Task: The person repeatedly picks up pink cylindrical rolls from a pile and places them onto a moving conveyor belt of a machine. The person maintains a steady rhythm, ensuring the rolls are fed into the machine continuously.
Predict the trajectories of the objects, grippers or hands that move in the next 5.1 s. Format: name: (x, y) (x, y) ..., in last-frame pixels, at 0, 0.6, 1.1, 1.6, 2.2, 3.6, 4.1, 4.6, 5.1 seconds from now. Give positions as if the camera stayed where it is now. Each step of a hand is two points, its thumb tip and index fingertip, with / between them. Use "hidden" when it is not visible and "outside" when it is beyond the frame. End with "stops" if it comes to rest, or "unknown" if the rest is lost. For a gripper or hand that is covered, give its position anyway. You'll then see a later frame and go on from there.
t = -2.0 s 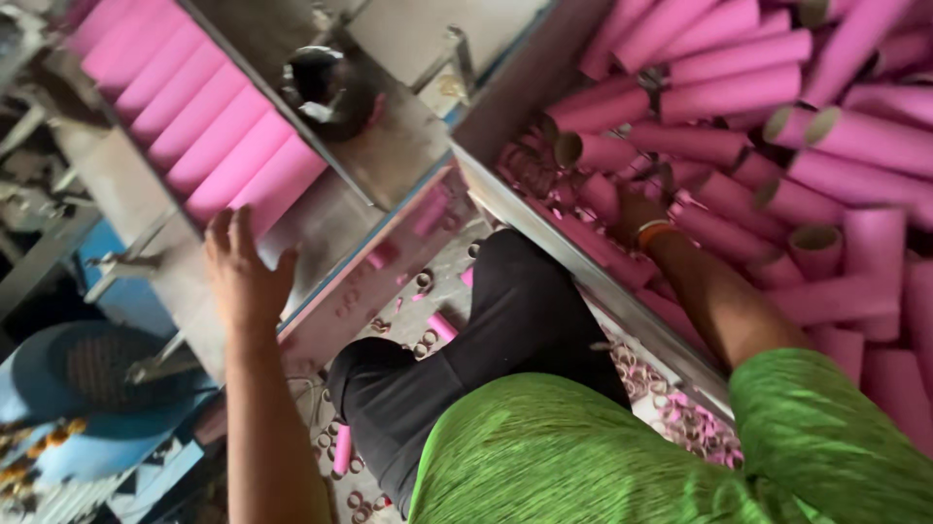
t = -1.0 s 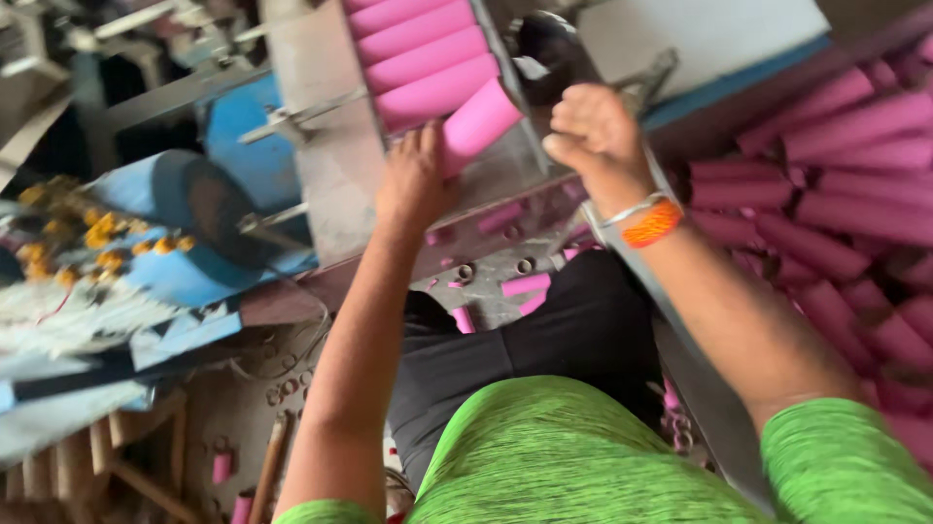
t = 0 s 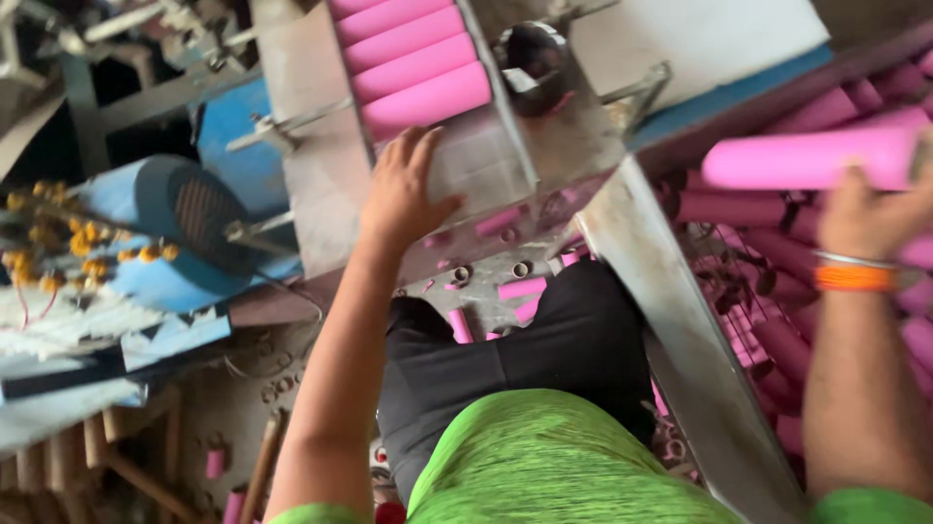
pink cardboard roll: (813, 160) (460, 154) (393, 13) stops
pink cardboard roll: hidden hidden hidden (817, 109) (452, 143) (418, 59) stops
pink cardboard roll: hidden hidden hidden hidden hidden (828, 167) (488, 117) (452, 130) (405, 60)
pink cardboard roll: hidden hidden hidden hidden hidden (834, 97) (511, 36) (544, 92) (438, 144)
left hand: (460, 199)/(437, 125) (429, 186)/(416, 141) (442, 196)/(418, 126) (453, 191)/(423, 112) (421, 157)/(420, 120) (461, 169)/(420, 112) (460, 199)/(434, 117) (432, 144)/(418, 121) (437, 175)/(418, 125)
right hand: (842, 164)/(855, 146) (592, 130)/(598, 105) (661, 220)/(664, 206) (868, 112)/(876, 92) (614, 154)/(621, 132) outside (539, 16)/outside (603, 70)/(604, 49) (625, 131)/(643, 91)

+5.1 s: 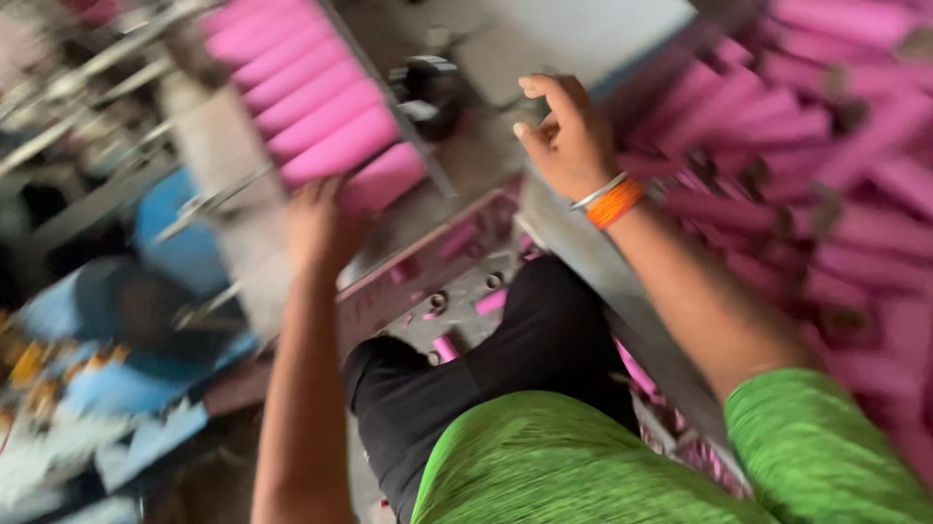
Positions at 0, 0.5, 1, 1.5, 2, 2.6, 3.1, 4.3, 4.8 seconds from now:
pink cardboard roll: (373, 183) (329, 130) stops
pink cardboard roll: hidden hidden hidden hidden (514, 132) (309, 68) stops
pink cardboard roll: hidden hidden hidden hidden (505, 72) (389, 191) (325, 87) stops
left hand: (373, 215)/(343, 173) (376, 209)/(352, 169) (377, 204)/(353, 168) (369, 211)/(340, 177) (384, 226)/(318, 164) (368, 220)/(351, 191) (356, 217)/(322, 179) (350, 208)/(319, 180) (356, 204)/(326, 174)
right hand: (530, 137)/(535, 97) (753, 231)/(793, 202) (782, 171)/(819, 132) (720, 154)/(716, 133) (551, 53)/(558, 10) (528, 102)/(529, 85) (682, 226)/(697, 200) (710, 129)/(714, 106) (627, 166)/(615, 144)

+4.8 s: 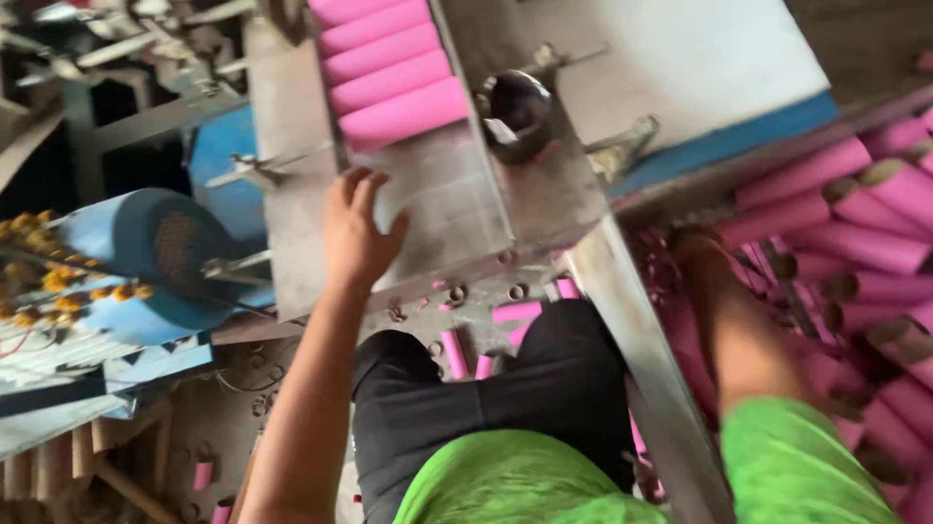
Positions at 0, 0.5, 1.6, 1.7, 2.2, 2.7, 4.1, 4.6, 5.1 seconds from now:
pink cardboard roll: hidden hidden (421, 164) (414, 158) (415, 139) (415, 139) hidden hidden hidden
pink cardboard roll: hidden hidden (800, 368) (781, 387) (848, 409) (515, 374) (499, 430) (490, 435) (505, 383)
left hand: (403, 217)/(382, 182) (427, 225)/(389, 172) (407, 213)/(383, 175) (400, 212)/(377, 179) (487, 260)/(473, 199) (519, 389)/(489, 317) (423, 412)/(432, 371) (430, 413)/(435, 398) (468, 399)/(462, 378)

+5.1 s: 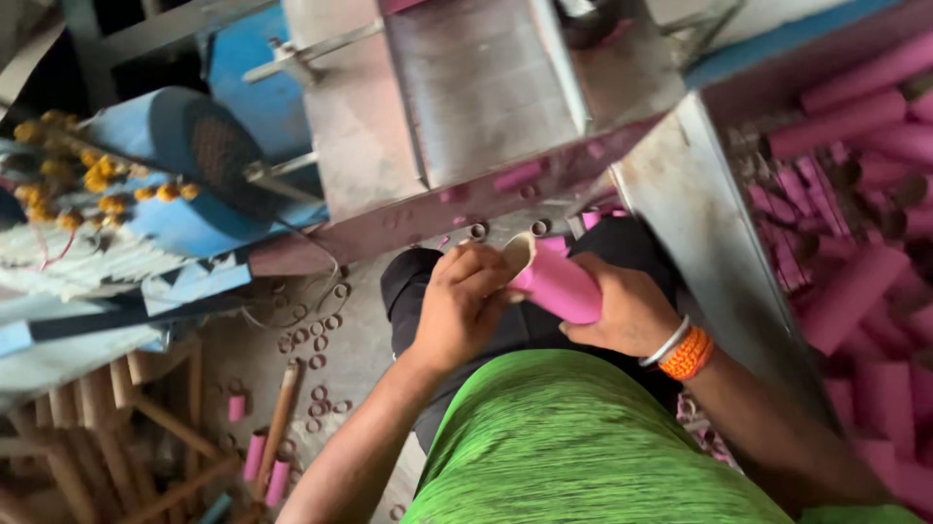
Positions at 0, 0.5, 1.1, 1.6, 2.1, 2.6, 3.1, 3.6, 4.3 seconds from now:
pink cardboard roll: (557, 281) (578, 298) (584, 310) (589, 321) hidden hidden hidden hidden hidden
left hand: (524, 292)/(519, 269) (561, 335)/(541, 277) (577, 335)/(553, 218) (638, 364)/(581, 264) (529, 326)/(502, 263) (433, 286)/(419, 262) (454, 268)/(450, 248) (529, 156)/(497, 59) (433, 41)/outside
right hand: (566, 325)/(569, 268) (568, 336)/(580, 278) (613, 318)/(575, 246) (610, 336)/(592, 274) (642, 298)/(610, 251) (861, 237)/(886, 206) (712, 219)/(720, 217) unknown

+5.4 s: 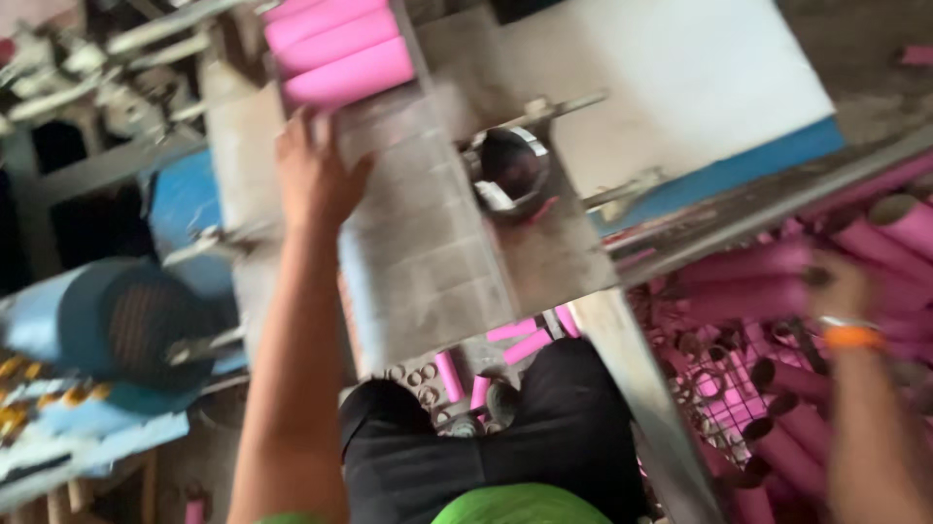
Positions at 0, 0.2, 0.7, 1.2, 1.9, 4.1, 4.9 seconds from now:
pink cardboard roll: (746, 265) (808, 236) (430, 185) (391, 161) (369, 76) (317, 87) (317, 87)
pink cardboard roll: (741, 301) (822, 292) (457, 240) (418, 195) (387, 110) (344, 99) (344, 99)
left hand: (369, 158)/(330, 111) (372, 159)/(327, 116) (406, 286)/(366, 198) (417, 232)/(400, 165) (386, 154)/(364, 89) unknown
right hand: (799, 262)/(806, 246) (837, 238)/(843, 223) (504, 141)/(500, 117) (467, 161)/(479, 156) (829, 371)/(835, 370) (659, 318)/(660, 305) (658, 315)/(657, 304)

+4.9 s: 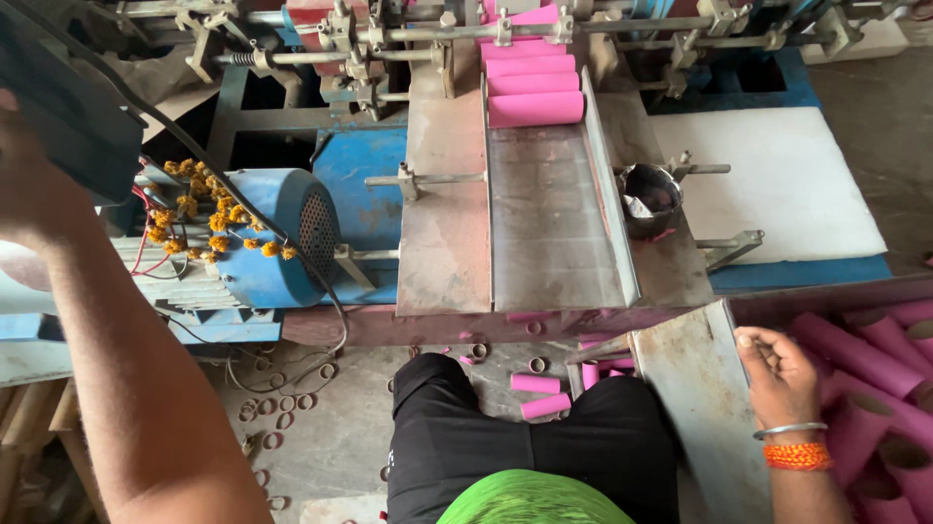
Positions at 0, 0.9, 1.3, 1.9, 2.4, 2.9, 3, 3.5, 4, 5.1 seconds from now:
pink cardboard roll: (523, 48) (523, 48) (523, 48) (523, 48) (512, 49) (520, 73) (517, 70) (520, 70) (532, 82) (533, 99)
pink cardboard roll: (534, 84) (534, 84) (534, 84) (531, 59) (540, 88) stops
left hand: (17, 118)/(31, 117) (19, 112)/(18, 146) (499, 220)/(469, 167) (430, 139)/(420, 123) (429, 136)/(428, 131) (430, 143)/(429, 142) (431, 143)/(429, 144) (431, 142)/(427, 144) (432, 143)/(428, 144) (501, 79)/(500, 74)
right hand: (742, 341)/(740, 334) (741, 343)/(739, 335) (705, 308)/(712, 297) (533, 79)/(534, 60) (508, 46)/(516, 34) (507, 75)/(528, 55) (505, 76)/(528, 54) (498, 59)/(527, 60) (514, 81)/(548, 64) (529, 62)/(538, 78)

